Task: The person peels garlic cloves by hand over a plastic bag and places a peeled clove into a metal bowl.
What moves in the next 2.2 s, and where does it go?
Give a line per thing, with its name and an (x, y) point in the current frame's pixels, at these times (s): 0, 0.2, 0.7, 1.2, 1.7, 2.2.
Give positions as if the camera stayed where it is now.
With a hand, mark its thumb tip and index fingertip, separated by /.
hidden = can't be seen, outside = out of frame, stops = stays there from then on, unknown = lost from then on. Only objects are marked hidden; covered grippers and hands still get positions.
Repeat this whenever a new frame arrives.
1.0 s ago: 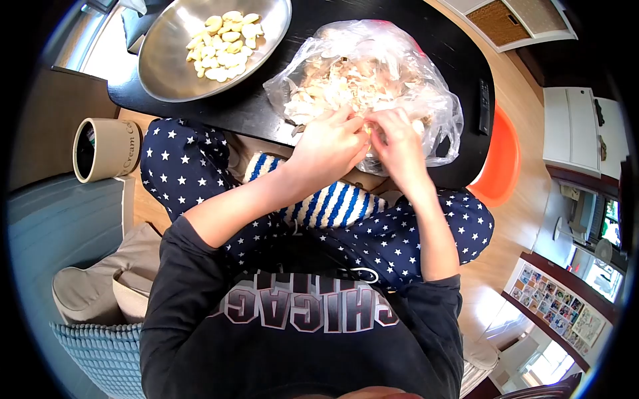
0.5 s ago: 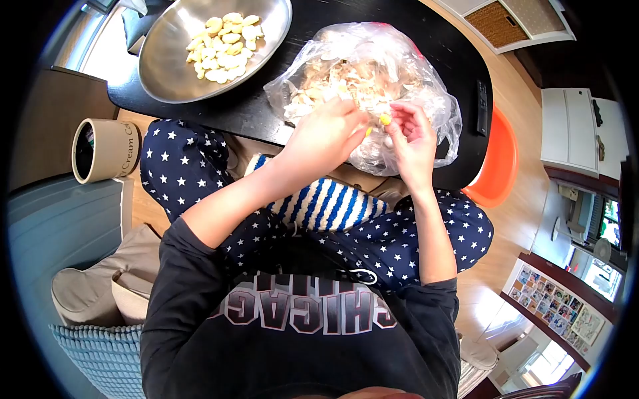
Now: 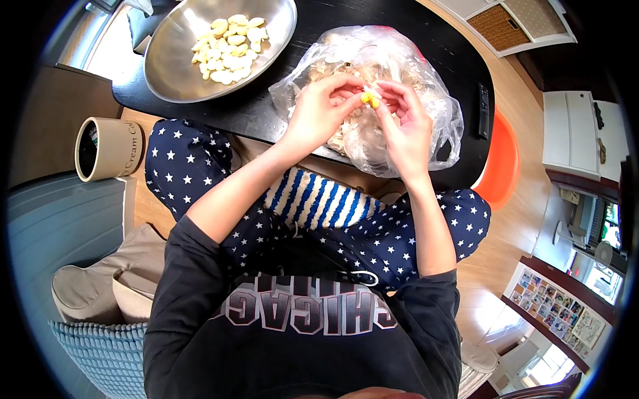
garlic clove: (370, 93) (366, 87) (376, 88) (376, 87) (375, 86) (378, 80)
left hand: (362, 98)/(365, 86) (356, 89)/(360, 84) (362, 93)/(371, 78) (363, 91)/(373, 79) (361, 90)/(370, 76) (372, 90)/(377, 74)
right hand: (377, 103)/(380, 85) (378, 97)/(376, 82) (386, 96)/(383, 78) stops

